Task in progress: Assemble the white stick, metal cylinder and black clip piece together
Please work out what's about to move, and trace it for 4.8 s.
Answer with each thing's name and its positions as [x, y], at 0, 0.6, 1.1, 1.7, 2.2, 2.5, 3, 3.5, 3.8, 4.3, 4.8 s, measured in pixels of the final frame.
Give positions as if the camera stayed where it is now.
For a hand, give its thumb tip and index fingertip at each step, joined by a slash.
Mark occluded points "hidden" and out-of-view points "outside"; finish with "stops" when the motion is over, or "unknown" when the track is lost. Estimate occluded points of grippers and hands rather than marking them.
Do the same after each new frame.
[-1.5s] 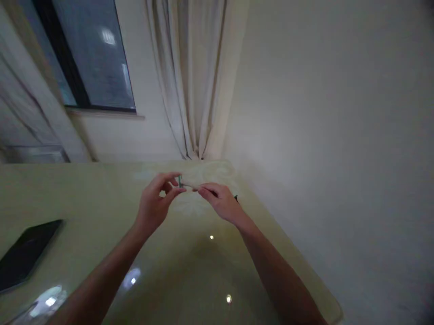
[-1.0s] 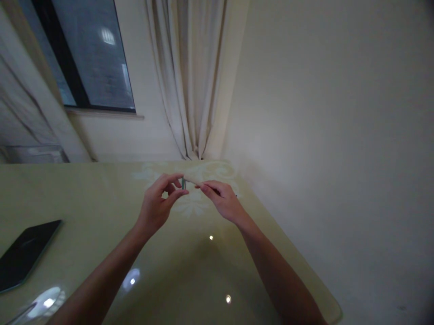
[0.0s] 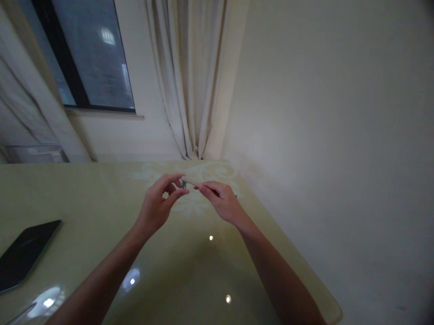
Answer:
white toothbrush with dark bristles: [199, 187] [201, 185] [199, 187] [199, 187] [196, 192] [196, 191] [202, 185] [202, 189] [236, 186] [248, 204] [245, 207]
green and black razor cartridge: [184, 184] [184, 183] [182, 182] [182, 182] [181, 182] [181, 181] [183, 183] [184, 185] [199, 198] [225, 206] [227, 205]
left hand: [185, 188]/[184, 177] [186, 188]/[185, 178] [185, 187]/[182, 177] [185, 186]/[182, 177] [184, 186]/[182, 177] [183, 187]/[181, 177] [186, 188]/[184, 179] [186, 188]/[184, 179] [202, 203]/[199, 195] [229, 211]/[225, 204] [230, 208]/[226, 202]
right hand: [200, 186]/[194, 189] [200, 185]/[195, 189] [198, 188]/[194, 194] [199, 188]/[195, 193] [197, 190]/[193, 196] [197, 191]/[194, 196] [201, 185]/[197, 190] [201, 188]/[199, 196] [234, 184]/[229, 183] [245, 202]/[242, 202] [242, 204]/[241, 204]

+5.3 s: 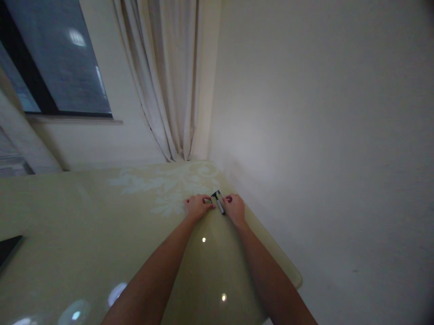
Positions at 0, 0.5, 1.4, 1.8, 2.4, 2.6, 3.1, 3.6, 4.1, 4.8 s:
silver and black razor handle: [220, 205] [220, 205] [220, 205] [220, 205] [220, 202] [220, 202] [196, 198] [153, 207] [143, 220] [145, 224]
green and black razor cartridge: [214, 194] [214, 194] [214, 194] [214, 194] [214, 194] [215, 193] [188, 186] [149, 190] [145, 203] [146, 207]
left hand: [214, 205]/[210, 199] [212, 205]/[208, 198] [212, 203]/[208, 200] [198, 204]/[198, 213] [145, 214]/[139, 230] [143, 214]/[134, 233] [172, 209]/[176, 209] [161, 199]/[159, 208] [148, 213]/[143, 221] [150, 216]/[144, 221]
right hand: [224, 198]/[225, 199] [229, 193]/[229, 197] [230, 194]/[230, 201] [231, 193]/[230, 204] [221, 200]/[225, 205] [220, 202]/[224, 206] [196, 198]/[199, 201] [182, 195]/[186, 192] [215, 210]/[211, 199] [214, 207]/[212, 201]

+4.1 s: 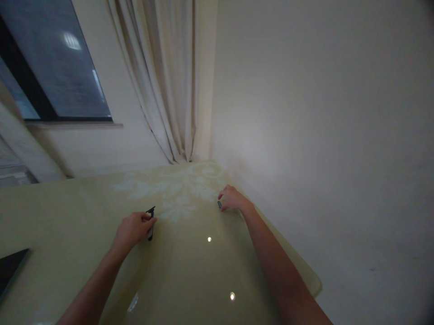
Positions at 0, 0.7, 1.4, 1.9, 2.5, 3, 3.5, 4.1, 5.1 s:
white toothbrush with dark bristles: hidden hidden hidden [219, 204] [160, 226] stops
silver and black razor handle: [151, 226] [153, 230] [152, 231] [152, 231] [152, 231] [152, 231] [152, 231] [152, 229] [180, 196]
green and black razor cartridge: [219, 204] [220, 203] hidden hidden hidden [137, 229] [142, 226] hidden hidden
green and black razor cartridge: [151, 209] [153, 212] [152, 213] [151, 214] [151, 214] [151, 214] [151, 214] [150, 214] [163, 193]
left hand: [155, 218]/[151, 227] [157, 221]/[151, 227] [166, 212]/[164, 211] [135, 224]/[138, 221] [138, 224]/[141, 221] [134, 236]/[143, 223] [141, 231]/[145, 224] [158, 230]/[148, 238] [167, 208]/[166, 190]
right hand: [222, 212]/[218, 200] [221, 208]/[219, 203] [200, 206]/[202, 192] [221, 200]/[217, 197] [161, 217]/[163, 214] [167, 217]/[166, 214] [162, 218]/[162, 217] [171, 215]/[174, 210] [171, 196]/[175, 207]

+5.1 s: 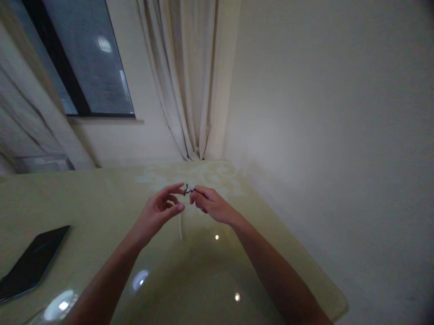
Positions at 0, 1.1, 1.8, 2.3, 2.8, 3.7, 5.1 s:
silver and black razor handle: [199, 193] [191, 207] [221, 186] [228, 182] [224, 183] [208, 189] [201, 201]
green and black razor cartridge: hidden hidden [163, 219] [163, 219] [163, 219] [170, 203] [189, 203]
green and black razor cartridge: [186, 189] [173, 208] [220, 208] [227, 207] [230, 209] hidden hidden
left hand: [186, 203]/[184, 186] [186, 217]/[189, 198] [221, 215]/[219, 204] [225, 214]/[221, 208] [199, 203]/[197, 197] [172, 208]/[170, 201] [192, 200]/[192, 206]
right hand: [190, 192]/[192, 203] [189, 207]/[197, 218] [217, 174]/[215, 190] [223, 169]/[221, 184] [219, 172]/[217, 186] [199, 189]/[200, 199] [193, 205]/[191, 202]

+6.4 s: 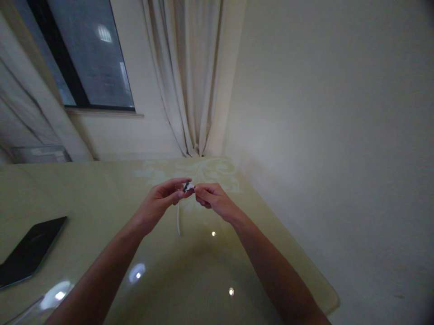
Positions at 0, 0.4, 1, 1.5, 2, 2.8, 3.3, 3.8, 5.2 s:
white toothbrush with dark bristles: [178, 217] [178, 217] [178, 217] [178, 217] [178, 217] [178, 217] [178, 215] [186, 208] [222, 181]
silver and black razor handle: [196, 190] [196, 191] [196, 194] [197, 193] [196, 192] [202, 189] [235, 199] [234, 205] [239, 213]
green and black razor cartridge: [185, 187] [186, 188] [186, 192] [186, 191] [185, 191] [191, 184] [228, 187] [228, 192] hidden
green and black razor cartridge: [223, 203] [223, 203] [223, 203] [223, 203] [223, 203] [223, 203] [223, 203] [223, 203] [201, 195]
left hand: [187, 191]/[190, 180] [188, 194]/[189, 182] [189, 198]/[191, 185] [188, 199]/[191, 184] [188, 201]/[190, 184] [181, 190]/[180, 189] [185, 210]/[174, 220] [187, 208]/[180, 218] [202, 199]/[200, 191]
right hand: [194, 188]/[190, 200] [194, 190]/[195, 202] [194, 196]/[198, 207] [193, 195]/[198, 207] [194, 195]/[199, 208] [198, 194]/[192, 197] [230, 191]/[230, 194] [232, 199]/[231, 200] [212, 182]/[212, 190]

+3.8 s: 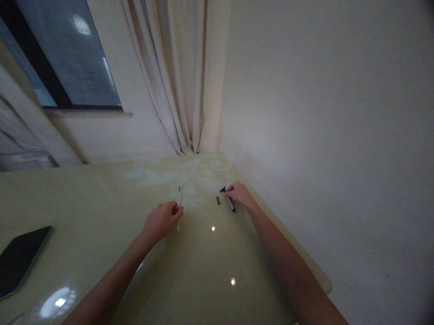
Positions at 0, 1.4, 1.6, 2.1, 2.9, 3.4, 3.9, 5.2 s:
white toothbrush with dark bristles: [180, 208] [214, 179] [203, 186] [204, 188] [203, 193] [203, 194] [203, 192] [197, 193]
silver and black razor handle: [229, 200] [233, 209] stops
green and black razor cartridge: [218, 200] [192, 194] [188, 194] [191, 196] [189, 206] [194, 205] [193, 199] [182, 190]
left hand: [181, 208]/[175, 218] [195, 198]/[192, 189] [190, 201]/[189, 188] [193, 202]/[192, 188] [194, 210]/[184, 206] [197, 211]/[196, 196] [194, 204]/[194, 191] [183, 194]/[183, 183]
right hand: [227, 196]/[227, 196] [204, 180]/[205, 188] [193, 187]/[192, 196] [191, 193]/[195, 198] [191, 199]/[195, 201] [187, 201]/[194, 203] [187, 200]/[194, 203] [193, 186]/[187, 205]

